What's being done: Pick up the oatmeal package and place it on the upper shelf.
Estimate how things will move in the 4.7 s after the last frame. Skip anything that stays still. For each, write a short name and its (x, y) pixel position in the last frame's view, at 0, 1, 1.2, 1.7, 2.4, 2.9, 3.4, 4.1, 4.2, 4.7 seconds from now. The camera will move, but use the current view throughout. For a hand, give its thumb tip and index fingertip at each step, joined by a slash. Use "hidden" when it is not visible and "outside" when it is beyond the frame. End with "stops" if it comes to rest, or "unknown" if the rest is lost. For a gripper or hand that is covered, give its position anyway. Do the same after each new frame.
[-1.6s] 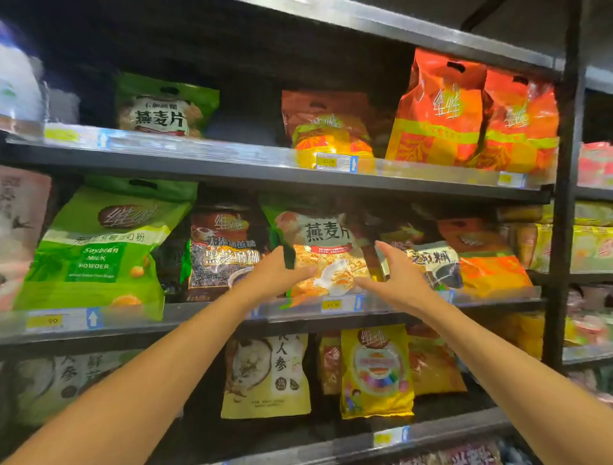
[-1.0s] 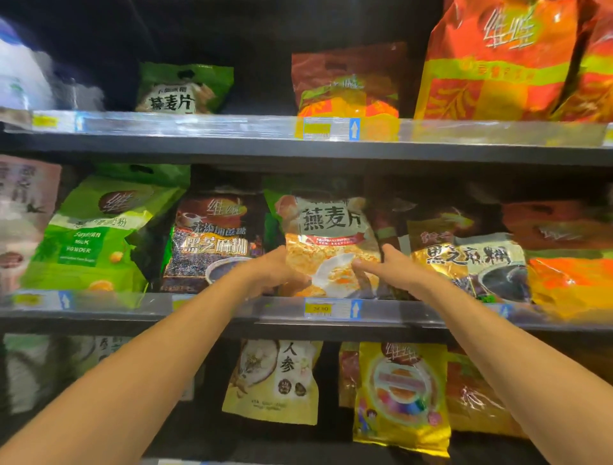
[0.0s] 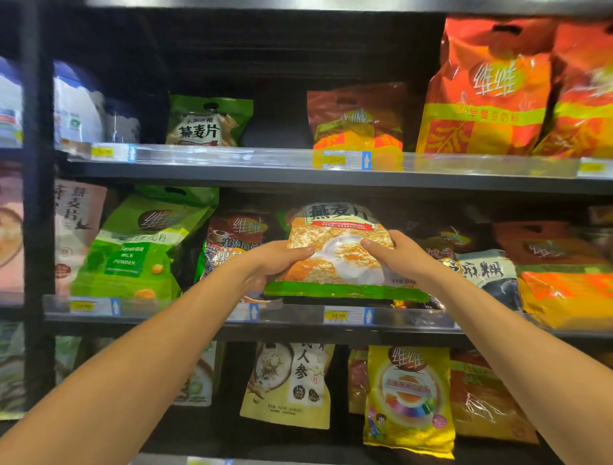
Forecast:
green and cream oatmeal bag: (338, 242) (163, 220) (93, 159) (91, 78) (162, 83) (180, 119) (177, 130) (155, 129) stops
left hand: (322, 242)/(311, 250) (100, 230)/(129, 239) (20, 170)/(56, 184) (45, 77)/(60, 93) (131, 83)/(137, 93) (156, 134)/(152, 125) (155, 141)/(149, 138) (128, 120)/(119, 75) (121, 124)/(111, 78) (70, 168)/(61, 118)
right hand: (360, 238)/(368, 242) (198, 212)/(239, 200) (121, 147)/(174, 140) (122, 68)/(149, 72) (178, 84)/(202, 97) (189, 132)/(210, 130) (189, 140)/(212, 137) (168, 110)/(187, 72) (164, 111)/(184, 71) (141, 151)/(166, 120)

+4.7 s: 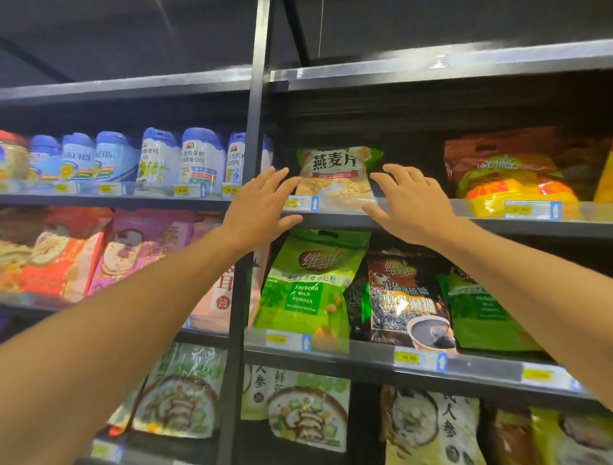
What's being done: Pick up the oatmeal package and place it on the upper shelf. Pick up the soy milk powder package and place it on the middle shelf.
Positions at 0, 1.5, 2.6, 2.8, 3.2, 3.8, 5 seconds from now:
green soy milk powder bag: (308, 286) (317, 291) (325, 278) (329, 282) (329, 316) outside outside
left hand: (299, 220)/(294, 179) (295, 284)/(275, 271) (300, 271)/(296, 282) (302, 271)/(307, 279) (292, 319)/(295, 311) outside outside
right hand: (364, 206)/(376, 178) (351, 312)/(351, 309) (366, 271)/(361, 274) (372, 270)/(366, 268) (389, 320)/(386, 306) outside outside

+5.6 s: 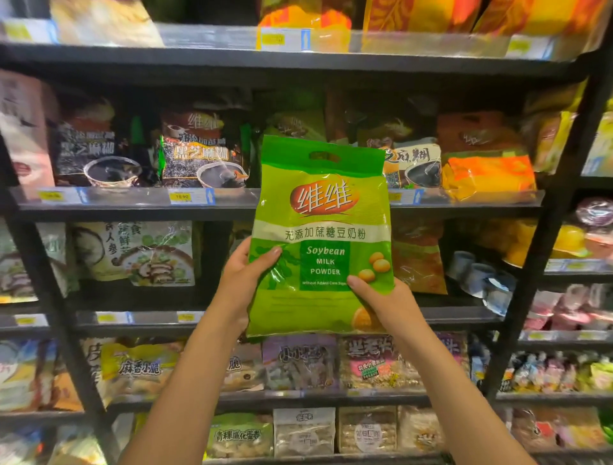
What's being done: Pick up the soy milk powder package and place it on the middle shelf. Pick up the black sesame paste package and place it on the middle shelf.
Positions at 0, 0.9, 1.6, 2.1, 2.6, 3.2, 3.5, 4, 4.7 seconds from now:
green soy milk powder bag: (322, 240) (303, 138) (298, 150) stops
left hand: (277, 248)/(278, 234) (272, 151)/(275, 139) (277, 177)/(258, 149) (277, 185)/(260, 159) (280, 183)/(267, 175) (282, 175)/(266, 148) (269, 169)/(260, 134) (231, 207)/(214, 165) (172, 178)/(136, 145)
right hand: (350, 275)/(356, 277) (326, 145)/(330, 143) (315, 176)/(329, 164) (315, 187)/(335, 162) (315, 184)/(331, 169) (312, 173)/(334, 152) (312, 165)/(330, 134) (285, 196)/(300, 161) (218, 176)/(242, 147)

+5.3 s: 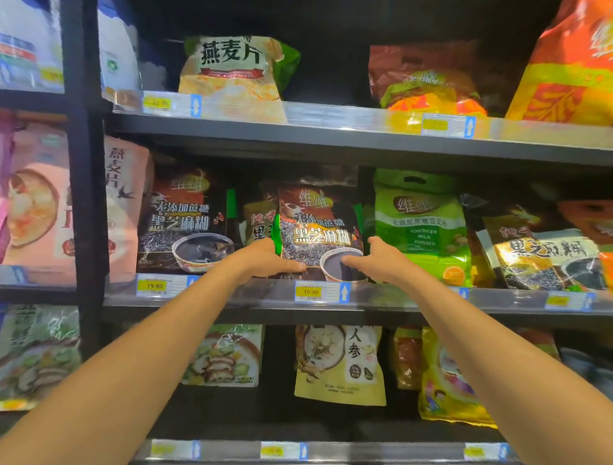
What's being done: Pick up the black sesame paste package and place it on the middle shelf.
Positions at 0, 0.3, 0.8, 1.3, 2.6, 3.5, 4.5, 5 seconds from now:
black sesame paste bag with green edges: (319, 235) (320, 230) (329, 227) (383, 278) (237, 263) (205, 219) (189, 224) (189, 223)
left hand: (309, 265)/(303, 256) (304, 249)/(297, 238) (307, 224)/(299, 220) (371, 281)/(345, 274) (212, 249)/(201, 255) (169, 242)/(154, 218) (144, 259)/(167, 254) (162, 254)/(163, 252)
right hand: (341, 258)/(370, 243) (346, 250)/(370, 237) (373, 218)/(373, 239) (422, 311)/(419, 309) (271, 293)/(280, 289) (209, 242)/(225, 242) (198, 264)/(224, 246) (203, 258)/(238, 245)

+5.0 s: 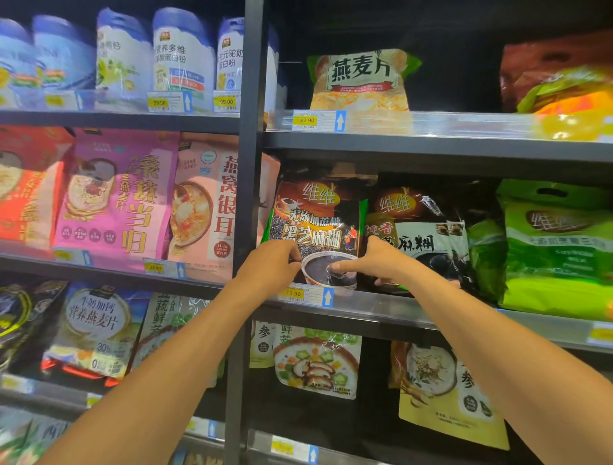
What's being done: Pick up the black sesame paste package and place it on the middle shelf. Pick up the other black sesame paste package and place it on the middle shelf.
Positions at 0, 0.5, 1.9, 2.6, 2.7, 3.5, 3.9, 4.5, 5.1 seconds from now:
black sesame paste bag with gold and white label: outside outside outside outside outside outside outside (604, 340) (478, 289)
left hand: (299, 262)/(298, 260) (410, 315)/(382, 252) outside outside outside outside outside outside/(604, 377) (467, 317)/(451, 307)
right hand: (332, 268)/(358, 257) (439, 294)/(457, 246) outside outside outside outside outside outside outside/(570, 331)

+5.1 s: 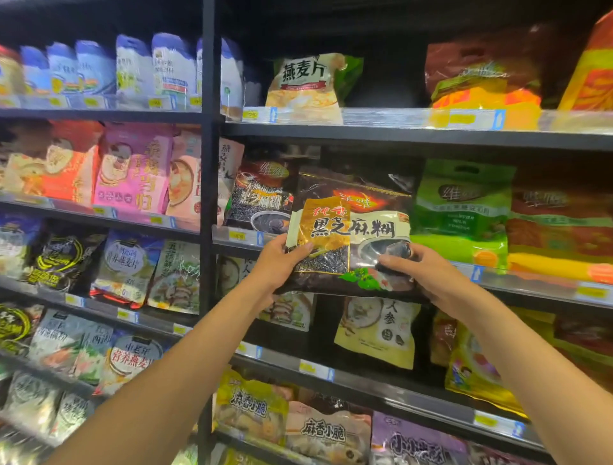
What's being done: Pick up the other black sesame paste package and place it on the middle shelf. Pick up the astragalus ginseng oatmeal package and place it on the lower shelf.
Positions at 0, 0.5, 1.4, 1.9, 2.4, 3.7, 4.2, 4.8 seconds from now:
black sesame paste bag with gold and white label: (351, 233) (352, 199) (353, 212) stops
pale yellow ginseng oatmeal bag: (377, 326) (377, 326) (377, 326) (377, 326) (377, 326) (381, 314) (381, 317) (367, 342)
left hand: (312, 241)/(312, 238) (330, 218)/(325, 205) (331, 239)/(329, 246) (332, 239)/(331, 246) (340, 235)/(328, 241) (353, 332)/(335, 316) (361, 331)/(351, 326) (340, 334)/(348, 344)
right hand: (377, 258)/(377, 252) (373, 217)/(374, 213) (358, 246)/(368, 244) (360, 247)/(374, 244) (375, 236)/(385, 234) (389, 349)/(409, 335) (387, 338)/(401, 330) (388, 366)/(395, 358)

